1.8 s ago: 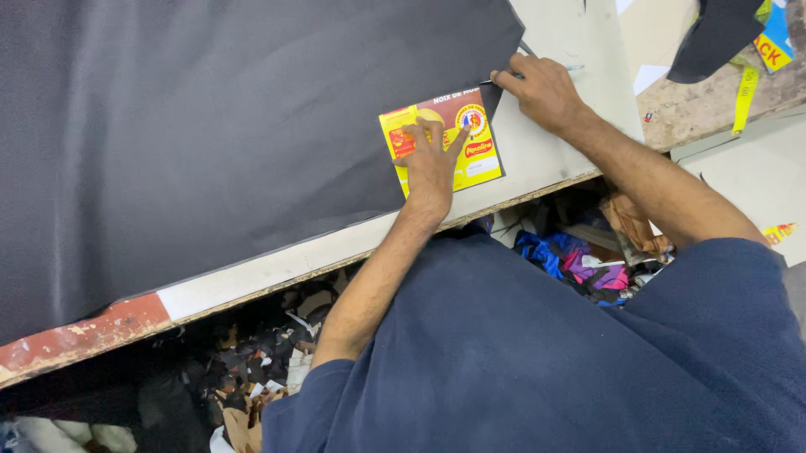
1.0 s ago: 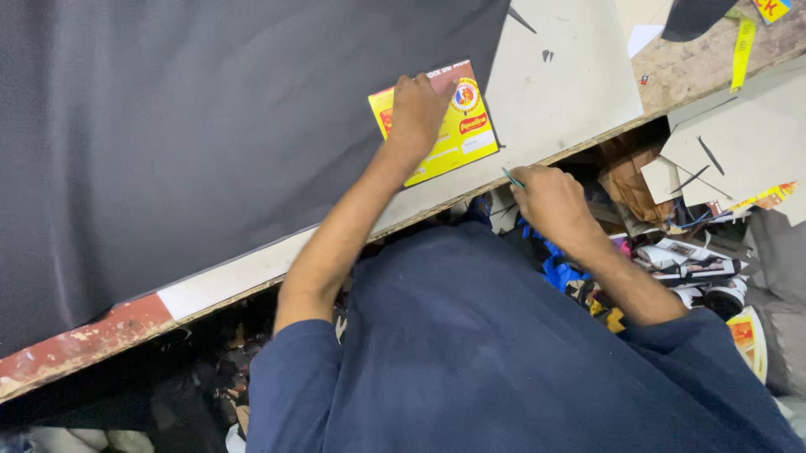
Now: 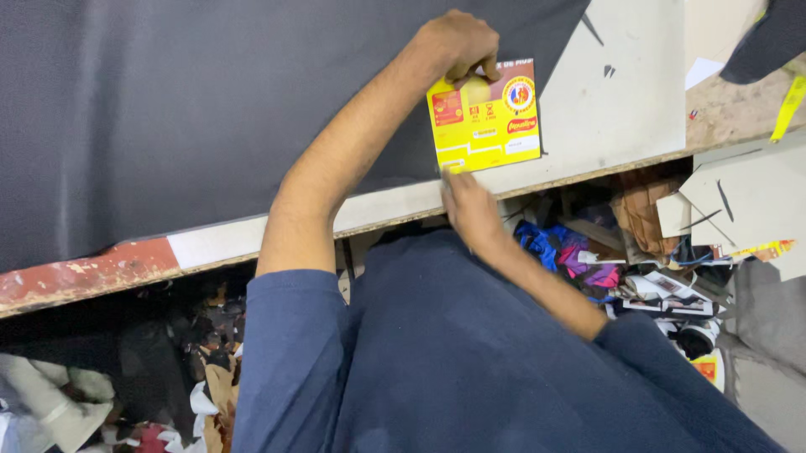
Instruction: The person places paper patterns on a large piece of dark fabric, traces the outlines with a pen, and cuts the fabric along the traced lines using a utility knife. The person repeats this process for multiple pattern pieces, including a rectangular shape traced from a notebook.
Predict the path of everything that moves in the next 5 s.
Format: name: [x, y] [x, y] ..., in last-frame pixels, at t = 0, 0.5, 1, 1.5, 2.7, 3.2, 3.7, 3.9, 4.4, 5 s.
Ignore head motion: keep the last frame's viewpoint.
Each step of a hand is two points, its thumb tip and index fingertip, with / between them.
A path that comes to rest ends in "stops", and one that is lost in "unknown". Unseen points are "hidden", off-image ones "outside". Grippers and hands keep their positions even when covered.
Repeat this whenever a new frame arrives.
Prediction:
yellow rectangular cardboard pattern: [485, 116] [488, 119] [367, 118] [379, 129] [376, 140] stops
teal utility knife: [447, 179] [542, 150] [531, 131] [608, 126] [448, 175] [450, 171] [449, 169] [459, 141] [358, 82] [414, 76]
dark rectangular fabric piece: hidden hidden [475, 112] [537, 111] [561, 108] stops
left hand: [483, 80]/[484, 76] [456, 148]/[461, 63] [328, 98]/[329, 61] [340, 108]/[347, 72] [349, 192]/[348, 117] [335, 193]/[344, 113] [335, 188]/[343, 112] [336, 180]/[347, 110] [369, 137]/[397, 105] [367, 145]/[402, 109]
right hand: [441, 182]/[443, 162] [521, 159]/[541, 136] [516, 141]/[538, 141] [584, 128]/[602, 130] [438, 177]/[435, 162] [441, 176]/[433, 159] [441, 172]/[434, 156] [454, 151]/[452, 128] [336, 85]/[324, 81] [391, 91]/[383, 78]

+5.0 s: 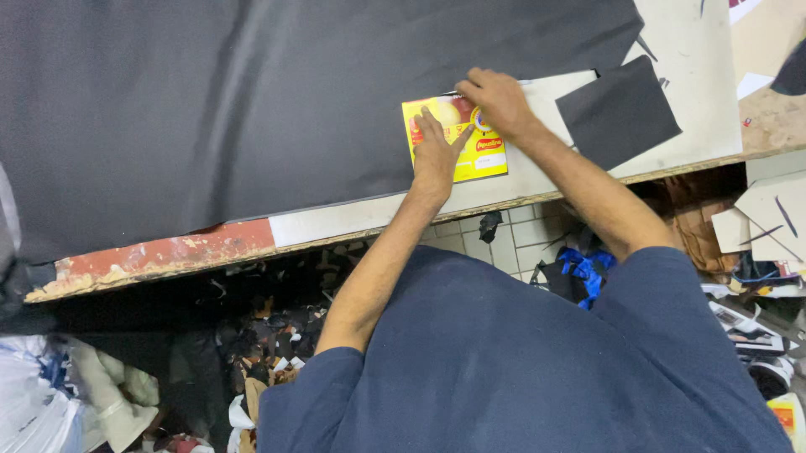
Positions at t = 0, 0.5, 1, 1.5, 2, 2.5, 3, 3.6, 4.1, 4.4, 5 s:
yellow rectangular cardboard pattern: [455, 138] [455, 138] [455, 138] [455, 138] [454, 100] [386, 20] [379, 23] [392, 20] [421, 27] outside [416, 28]
teal utility knife: [489, 87] [468, 167] [420, 122] [449, 225] [526, 142] [559, 120] [657, 117] outside outside outside [445, 103]
dark rectangular fabric piece: [618, 112] [618, 112] [618, 112] [618, 112] [618, 112] [618, 112] [602, 129] outside outside outside hidden
dark rectangular fabric piece: hidden hidden hidden hidden [469, 159] [515, 133] [596, 121] outside outside outside hidden
left hand: [436, 152]/[470, 120] [442, 112]/[447, 107] [424, 108]/[457, 110] [455, 108]/[460, 102] [424, 83]/[426, 57] [360, 43]/[351, 23] [353, 45]/[346, 28] [364, 47]/[348, 30] [377, 51]/[367, 30] [387, 56]/[380, 35] [376, 44]/[362, 21]
right hand: [466, 101]/[461, 89] [476, 172]/[474, 153] [413, 128]/[413, 110] [447, 236]/[444, 217] [503, 141]/[523, 146] [550, 135]/[568, 110] [639, 131]/[659, 127] outside outside outside [427, 104]/[431, 98]

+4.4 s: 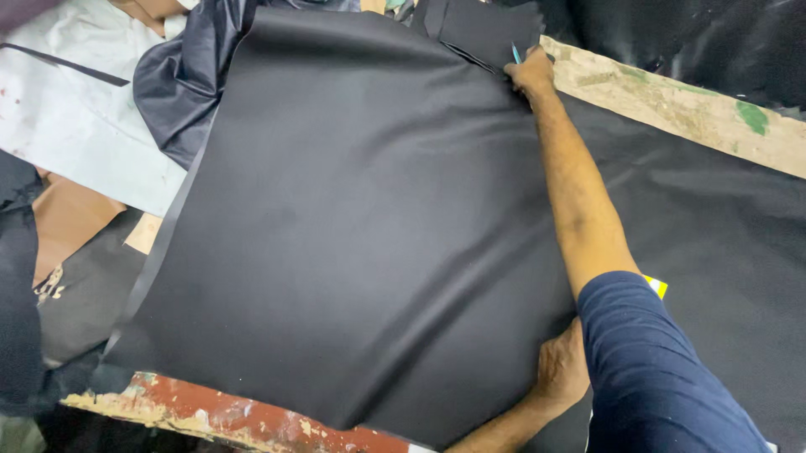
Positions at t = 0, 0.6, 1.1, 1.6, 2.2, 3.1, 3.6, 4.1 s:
yellow rectangular cardboard pattern: [655, 288] [593, 297] [611, 308] outside outside stops
teal utility knife: [518, 57] [623, 405] outside outside outside outside stops
large dark fabric sheet: [441, 239] [441, 239] [441, 239] [441, 239] [441, 239] [475, 225] [485, 234] [510, 293]
left hand: [587, 334]/[585, 311] [584, 321]/[578, 294] [632, 365]/[630, 346] outside outside/[496, 452] [394, 385]/[377, 362] [349, 362]/[318, 355] [279, 403]/[247, 388]
right hand: [492, 56]/[519, 39] [618, 409]/[620, 400] outside outside outside [774, 398]/[788, 410] outside outside

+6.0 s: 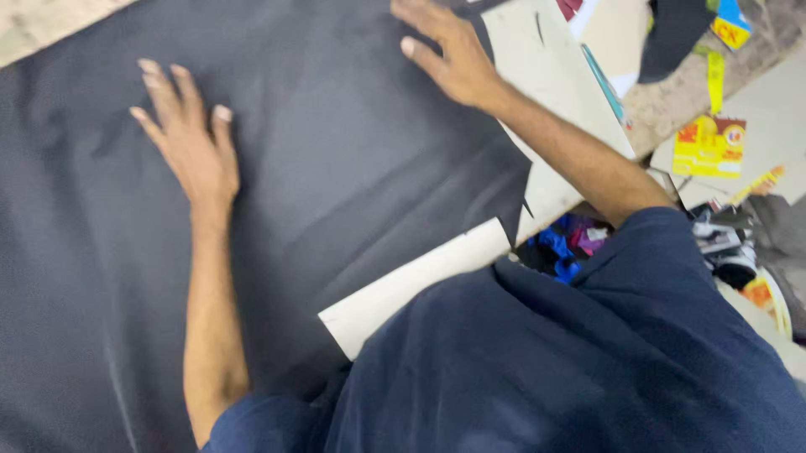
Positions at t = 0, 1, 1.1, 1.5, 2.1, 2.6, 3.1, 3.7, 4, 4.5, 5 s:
pointed Mousline cardboard pattern: hidden hidden hidden hidden hidden outside outside outside outside [744, 65] [506, 208]
left hand: [239, 113]/[188, 66] [518, 226]/[505, 188] [538, 216]/[527, 190] [667, 168]/[675, 152] [658, 90]/[659, 73] outside outside [550, 79]/[547, 61] [537, 163]/[533, 147] [697, 93]/[735, 25] [501, 172]/[498, 170]
right hand: [420, 75]/[410, 53] [571, 197]/[560, 192] [607, 158]/[596, 149] outside outside outside outside outside outside [766, 21]/[767, 14] [548, 184]/[526, 141]

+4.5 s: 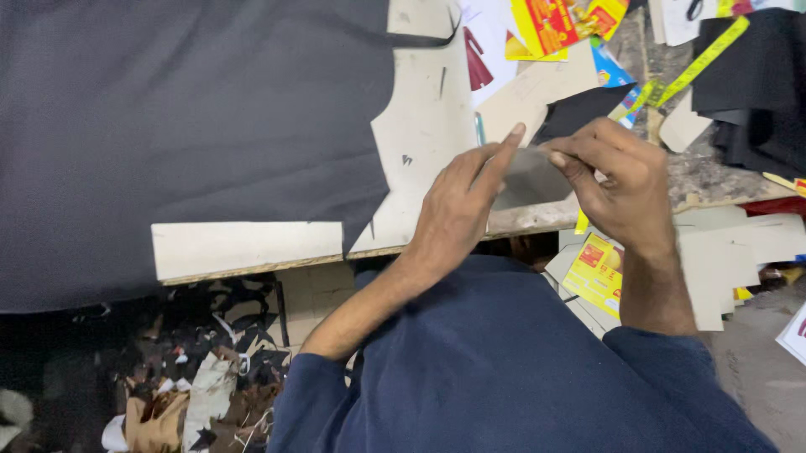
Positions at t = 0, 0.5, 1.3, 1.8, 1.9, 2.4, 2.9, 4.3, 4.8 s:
teal utility knife: [480, 131] [480, 131] [480, 131] [480, 131] [480, 131] [480, 131] [489, 137] [363, 225] [440, 254]
pointed Mousline cardboard pattern: [531, 176] [323, 215] [328, 190] stops
left hand: [492, 183]/[510, 130] [314, 173]/[308, 167] [304, 223]/[315, 191] [312, 223]/[320, 187] [314, 223]/[322, 186] [315, 220]/[320, 190] [325, 201]/[342, 183] [339, 200]/[375, 193] [347, 205]/[382, 198]
right hand: [565, 149]/[566, 143] [379, 214]/[386, 172] [376, 200]/[392, 178] [380, 232]/[377, 214] [382, 232]/[378, 213] [392, 220]/[390, 216] [497, 140]/[501, 135] [333, 232]/[325, 222] [409, 249]/[405, 235]

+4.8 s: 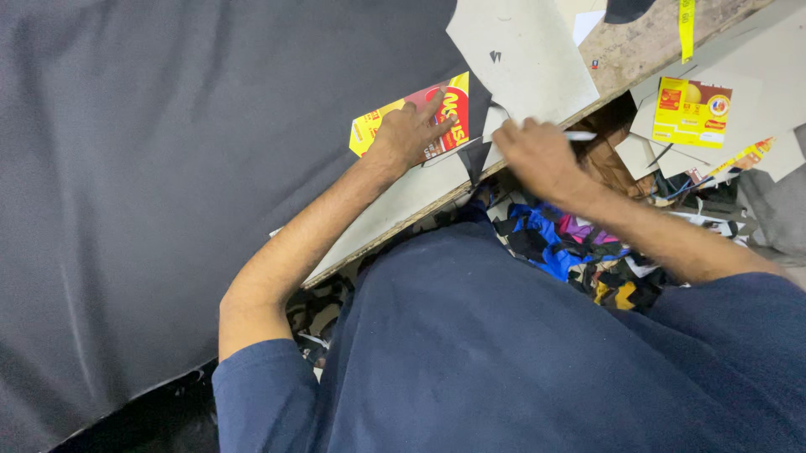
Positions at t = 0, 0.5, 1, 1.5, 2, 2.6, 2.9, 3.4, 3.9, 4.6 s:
teal utility knife: [560, 136] [486, 120] [477, 110] [495, 109] [394, 95] [511, 59] [542, 48] [363, 68] [376, 38] [414, 144]
small dark fabric offcut: hidden hidden [476, 104] [449, 140] [449, 140] [449, 140] [449, 140] [449, 140] [449, 140] hidden
left hand: [421, 144]/[454, 121] [421, 131]/[460, 119] [415, 133]/[463, 111] [417, 134]/[442, 119] [420, 153]/[422, 128] [416, 161]/[432, 127] [422, 157]/[436, 123] [427, 157]/[438, 114] [425, 151]/[440, 116] [384, 119]/[396, 112]
right hand: [514, 153]/[504, 141] [479, 100]/[484, 85] [471, 102]/[474, 88] [525, 130]/[518, 126] [378, 114]/[367, 106] [496, 79]/[476, 71] [521, 62]/[502, 58] [375, 127]/[364, 127] [383, 92]/[369, 92] [413, 140]/[408, 127]

